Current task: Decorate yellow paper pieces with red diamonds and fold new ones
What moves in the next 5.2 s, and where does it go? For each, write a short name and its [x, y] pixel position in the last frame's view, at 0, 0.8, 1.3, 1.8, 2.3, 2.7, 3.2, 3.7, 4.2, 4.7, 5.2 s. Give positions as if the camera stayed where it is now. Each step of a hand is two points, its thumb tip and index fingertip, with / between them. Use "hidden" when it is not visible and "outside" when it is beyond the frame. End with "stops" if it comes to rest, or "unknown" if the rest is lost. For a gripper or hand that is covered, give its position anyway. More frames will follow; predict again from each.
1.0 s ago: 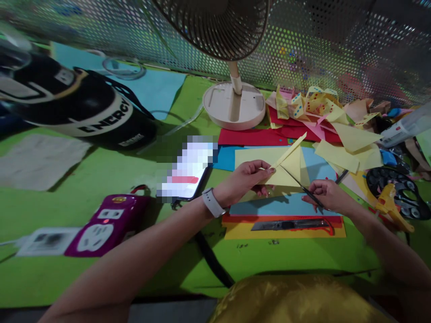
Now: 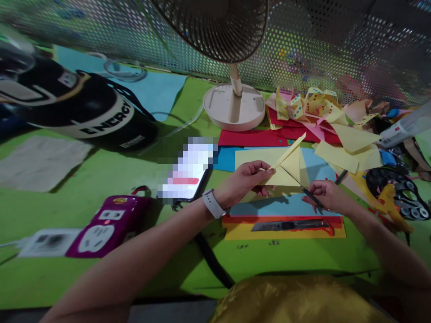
folded yellow paper piece: [288, 166] [288, 168] [290, 172] [287, 185] [284, 187] [283, 186] [283, 187] [284, 185] stops
black-handled scissors: [306, 191] [307, 191] [328, 171] stops
left hand: [276, 170]/[270, 175] [277, 171]/[271, 175] [279, 178]/[269, 176] [282, 189]/[271, 188] [276, 184]/[278, 183] [271, 182]/[276, 181] [271, 182]/[277, 179] [276, 199]/[284, 194] [285, 205]/[288, 193] [288, 208]/[288, 192] [291, 210]/[289, 191]
right hand: [298, 203]/[311, 198] [301, 202]/[312, 200] [330, 177]/[337, 176] [315, 187]/[300, 179] [299, 191]/[294, 189] [295, 187]/[295, 190] [292, 183]/[298, 187] [292, 180]/[297, 185] stops

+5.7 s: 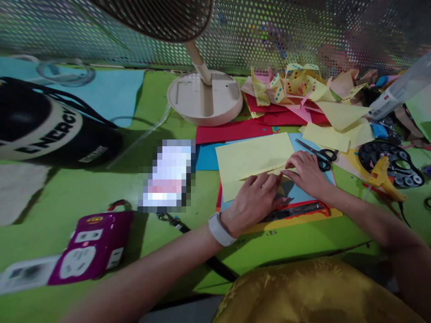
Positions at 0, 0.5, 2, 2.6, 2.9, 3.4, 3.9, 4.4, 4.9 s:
left hand: [286, 199]/[282, 178] [287, 199]/[280, 181] [290, 179]/[272, 194] [267, 186]/[273, 170] [270, 198]/[275, 169] [272, 201]/[276, 169] [273, 201]/[276, 170] [274, 201]/[279, 173] [275, 207]/[277, 183]
right hand: [283, 168]/[287, 169] [284, 176]/[288, 172] [290, 175]/[288, 168] [288, 179]/[289, 170] [287, 184]/[296, 181] [285, 184]/[285, 178] [279, 179]/[283, 182] [280, 175]/[283, 176] [280, 174]/[279, 173]

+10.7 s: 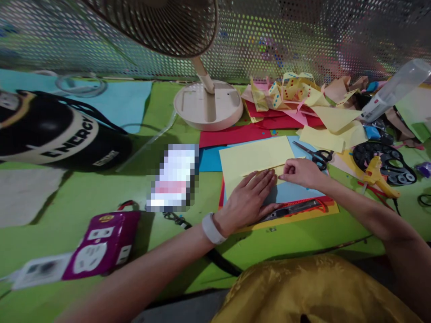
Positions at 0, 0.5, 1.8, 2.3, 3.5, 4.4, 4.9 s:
folded yellow paper piece: [277, 171] [275, 175] [271, 177] [275, 172] [275, 163] [281, 160] [282, 169]
left hand: [280, 206]/[278, 178] [270, 204]/[272, 183] [268, 183]/[251, 197] [267, 168]/[266, 167] [278, 156]/[270, 164] [282, 157]/[280, 161] [283, 161]/[277, 167]
right hand: [280, 177]/[286, 176] [281, 177]/[285, 176] [281, 176]/[286, 176] [287, 170]/[290, 166] [287, 160]/[282, 161] [287, 154]/[286, 154] [286, 158]/[286, 159]

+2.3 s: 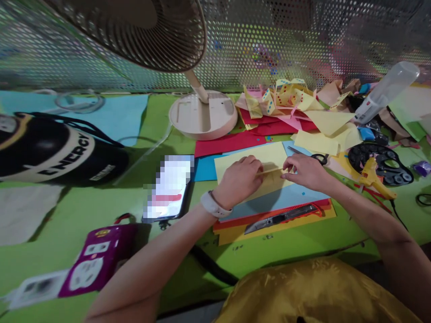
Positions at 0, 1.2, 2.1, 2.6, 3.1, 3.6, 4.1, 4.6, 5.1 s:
folded yellow paper piece: [271, 178] [269, 170] [275, 167] [276, 175] [277, 170] [277, 165] [277, 167] stops
left hand: [262, 174]/[261, 173] [271, 163]/[265, 171] [275, 164]/[274, 168] [276, 168]/[271, 174] [278, 170]/[274, 166] [278, 169]/[276, 165] [281, 173]/[277, 171] [282, 174]/[275, 177] [282, 174]/[272, 181]
right hand: [282, 176]/[285, 171] [280, 167]/[276, 167] [280, 160]/[279, 161] [279, 165]/[280, 166] [281, 163]/[282, 162] [281, 162]/[280, 150] [281, 164]/[279, 151] [279, 166]/[278, 154] [279, 166]/[278, 156]

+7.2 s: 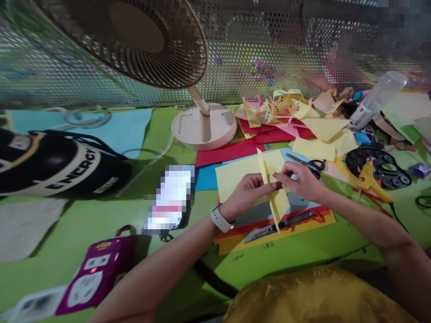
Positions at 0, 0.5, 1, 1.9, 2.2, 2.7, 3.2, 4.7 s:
folded yellow paper piece: [275, 186] [275, 185] [276, 184] [275, 183] [275, 182] [275, 173] [281, 183] [277, 184]
left hand: [281, 186]/[282, 186] [278, 188]/[277, 189] [278, 185]/[276, 188] [278, 185]/[277, 185] [279, 185]/[270, 189] [278, 176]/[269, 182] [287, 188]/[282, 189] [281, 190]/[278, 196]
right hand: [272, 176]/[284, 182] [272, 175]/[283, 180] [275, 168]/[285, 175] [274, 170]/[285, 177] [276, 165]/[286, 174] [358, 135]/[347, 154] [286, 186]/[292, 188] [285, 193]/[280, 191]

